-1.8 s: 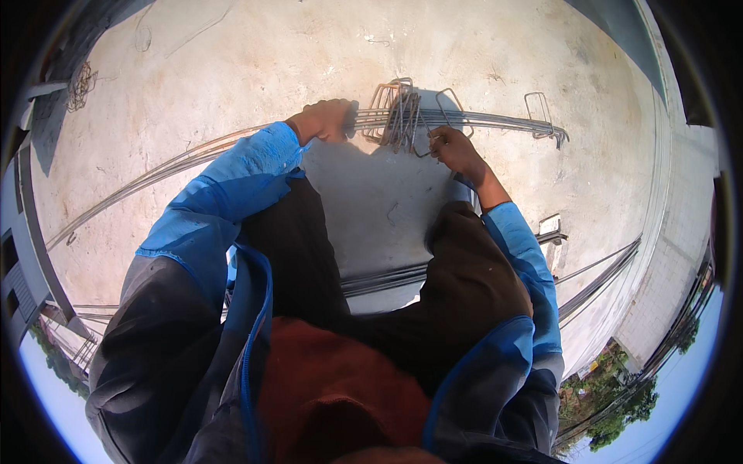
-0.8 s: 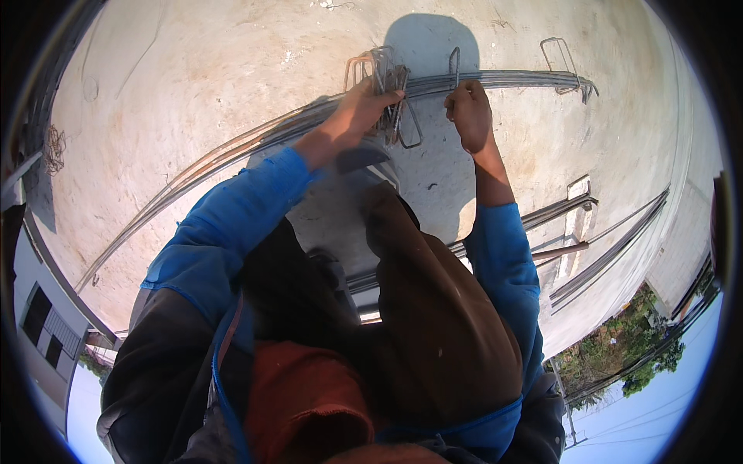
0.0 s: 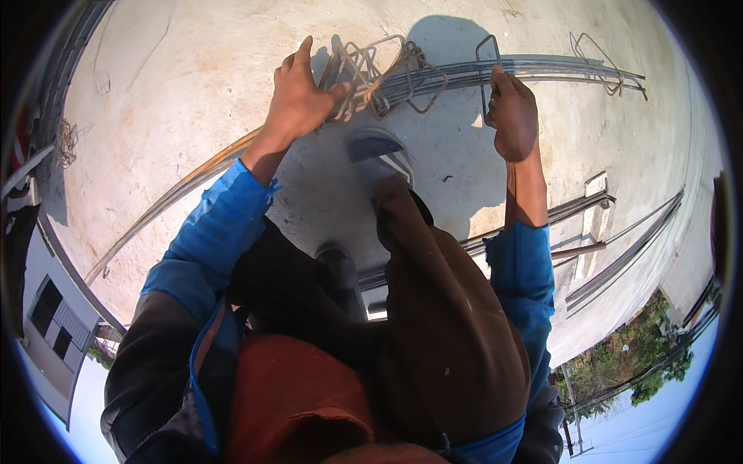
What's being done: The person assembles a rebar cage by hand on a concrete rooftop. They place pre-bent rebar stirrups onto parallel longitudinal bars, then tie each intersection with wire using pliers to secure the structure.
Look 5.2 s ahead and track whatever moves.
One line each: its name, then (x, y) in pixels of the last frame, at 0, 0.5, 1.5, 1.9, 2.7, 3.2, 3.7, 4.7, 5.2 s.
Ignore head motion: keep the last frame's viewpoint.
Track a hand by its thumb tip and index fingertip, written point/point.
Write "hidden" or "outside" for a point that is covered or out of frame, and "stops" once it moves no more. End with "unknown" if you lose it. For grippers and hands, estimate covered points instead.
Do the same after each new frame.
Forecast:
bunch of rebar stirrups: (365, 79) (355, 81) (350, 105) (350, 105) (350, 105) (277, 116) (158, 198) stops
rectangular rebar stirrup: hidden hidden (446, 101) (454, 69) (451, 67) (451, 67) (451, 67) (460, 70) (295, 107)
rectangular rebar stirrup: hidden hidden hidden hidden (454, 69) (454, 69) (454, 69) (459, 72) (293, 107)
left hand: (349, 80)/(325, 52) (422, 130)/(421, 98) (429, 74)/(441, 64) (452, 92)/(437, 55) (269, 91)/(251, 81) (284, 87)/(275, 74) (163, 146)/(141, 140) (462, 59)/(446, 70) (301, 109)/(292, 117)

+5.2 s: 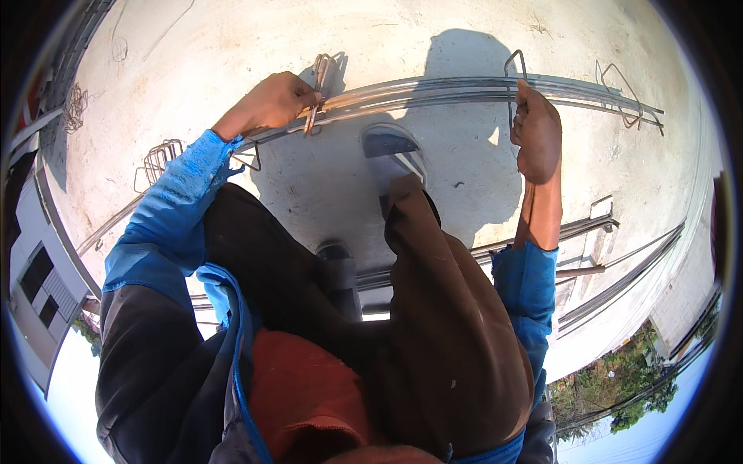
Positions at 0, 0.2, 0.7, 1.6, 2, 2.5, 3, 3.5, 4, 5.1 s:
rectangular rebar stirrup: (515, 93) (513, 91) (508, 89) (509, 92) (479, 95) stops
rectangular rebar stirrup: (316, 95) (298, 107) (305, 113) (311, 129) (297, 135) (299, 129) (312, 123) (328, 109) (316, 106) hidden
rectangular rebar stirrup: (315, 95) (296, 109) (300, 114) (284, 136) (283, 139) (277, 138) (283, 128) (271, 123) stops
left hand: (322, 97)/(312, 105) (298, 104)/(298, 111) (273, 105)/(263, 94) (298, 97)/(299, 104) (306, 104)/(307, 109) (307, 108)/(310, 108) (302, 101)/(302, 114) (251, 96)/(253, 105) (228, 88)/(204, 84) (182, 56)/(163, 73)
right hand: (522, 84)/(520, 102) (521, 82)/(520, 100) (515, 78)/(517, 97) (511, 82)/(513, 98) (481, 95)/(487, 90) (324, 106)/(319, 94) (336, 95)/(330, 85) (351, 80)/(338, 67) (326, 68)/(316, 55) (156, 1)/outside

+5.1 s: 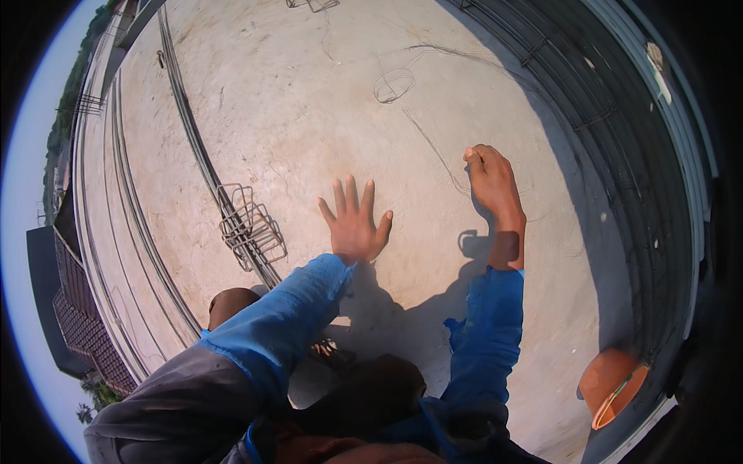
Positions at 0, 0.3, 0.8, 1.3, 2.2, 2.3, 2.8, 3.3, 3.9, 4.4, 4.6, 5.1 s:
bundle of thin tie wire: (459, 52) (462, 53) (499, 43) (324, 111) (353, 336) (360, 344) (408, 381) (331, 285) (260, 265) (255, 275) (250, 281) (245, 293)
left hand: (387, 215)/(365, 182) (394, 217)/(372, 182) (398, 218)/(376, 183) (402, 216)/(382, 178) (282, 176)/(287, 175) (274, 171)/(277, 171) (179, 163)/(199, 172) (197, 194)/(218, 204) (235, 265)/(260, 246) (219, 269)/(249, 251) (214, 263)/(241, 261) (200, 283)/(217, 286)
right hand: (471, 152)/(472, 155) (506, 71)/(504, 55) (521, 66)/(520, 55) (356, 152)/(378, 158) (371, 368)/(371, 360) (383, 375)/(386, 369) (461, 380)/(465, 372) (338, 281)/(344, 266) (247, 281)/(255, 270) (249, 297)/(255, 284) (244, 304)/(249, 296) (242, 311)/(246, 298)

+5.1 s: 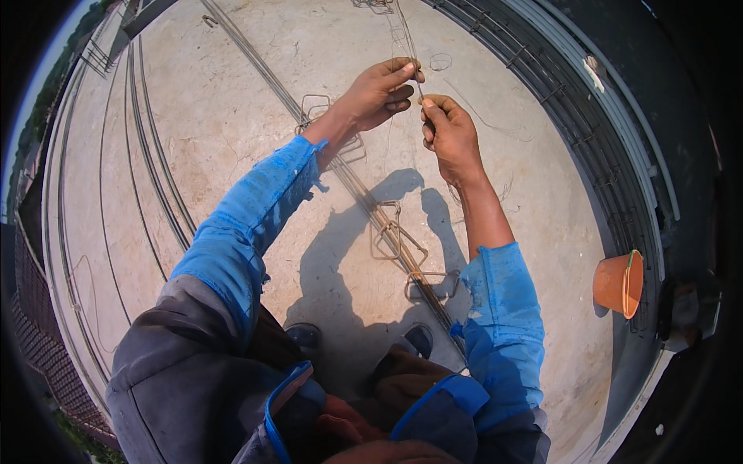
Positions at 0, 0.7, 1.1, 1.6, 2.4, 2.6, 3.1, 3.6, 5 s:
bundle of thin tie wire: (421, 96) (428, 85) (439, 89) (435, 88) (457, 95) (449, 103) (512, 106) (506, 150) (439, 199)
single strand of tie wire: hidden hidden hidden hidden (432, 92) (417, 74) (374, 76) (321, 78) (207, 216)
left hand: (412, 64)/(420, 73) (424, 69)/(425, 72) (430, 71)/(432, 76) (429, 77)/(429, 81) (426, 72)/(433, 77) (416, 57)/(428, 63) (354, 25)/(359, 25) (286, 39)/(285, 39) (146, 216)/(147, 219)
right hand: (424, 102)/(417, 103) (432, 90)/(438, 91) (442, 90)/(443, 94) (435, 93)/(438, 97) (453, 79)/(452, 81) (456, 73)/(444, 76) (583, 111)/(571, 100) (583, 147)/(581, 141) (550, 190)/(556, 183)

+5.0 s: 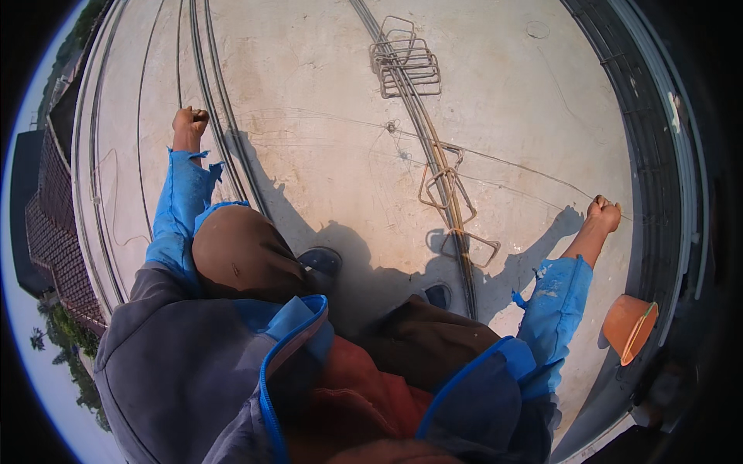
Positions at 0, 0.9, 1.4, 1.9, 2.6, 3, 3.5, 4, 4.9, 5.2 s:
bundle of thin tie wire: (499, 160) (402, 160) (382, 116) (424, 78) (478, 97) (503, 82) (465, 89) (463, 89) (452, 103) (438, 114)
left hand: (182, 106)/(183, 108) (363, 152)/(359, 153) (364, 121)/(375, 117) (398, 93)/(395, 80) (439, 101)/(426, 92) (445, 99)/(430, 96) (449, 96)/(432, 88) (450, 107)/(437, 96) (445, 113)/(426, 104) (435, 114)/(422, 114)
right hand: (608, 201)/(615, 198) (389, 159)/(394, 152) (382, 119)/(382, 101) (430, 81)/(428, 70) (500, 98)/(489, 89) (522, 79)/(513, 70) (474, 112)/(461, 103) (475, 103)/(456, 97) (460, 113)/(454, 115) (445, 123)/(442, 124)

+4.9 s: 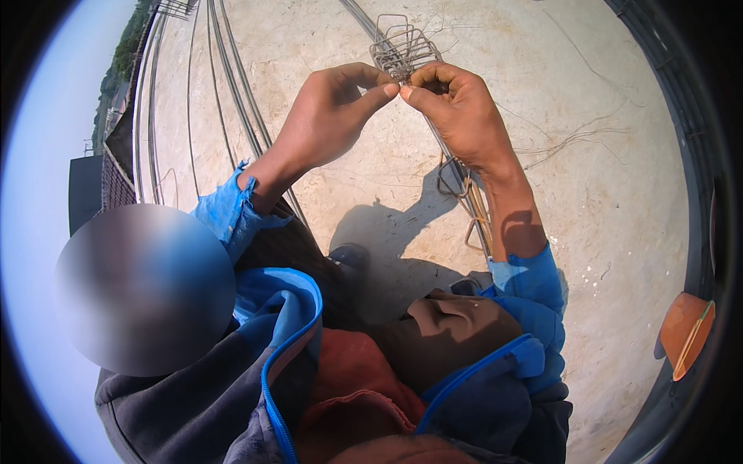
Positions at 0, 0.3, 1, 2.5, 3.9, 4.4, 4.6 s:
bundle of thin tie wire: (402, 84) (399, 98) (399, 82) (410, 68) (461, 67) (499, 51) (553, 40)
single strand of tie wire: hidden hidden hidden hidden (388, 50) (441, 128) (355, 59)
left hand: (394, 94)/(385, 92) (393, 99)/(389, 102) (393, 84)/(383, 87) (394, 90)/(387, 100) (405, 58)/(391, 67) (439, 124)/(425, 138) (367, 53)/(371, 72)
right hand: (405, 90)/(408, 94) (403, 104)/(408, 106) (405, 90)/(404, 88) (412, 69)/(407, 68) (459, 66)/(459, 64) (494, 51)/(490, 56) (555, 37)/(554, 38)

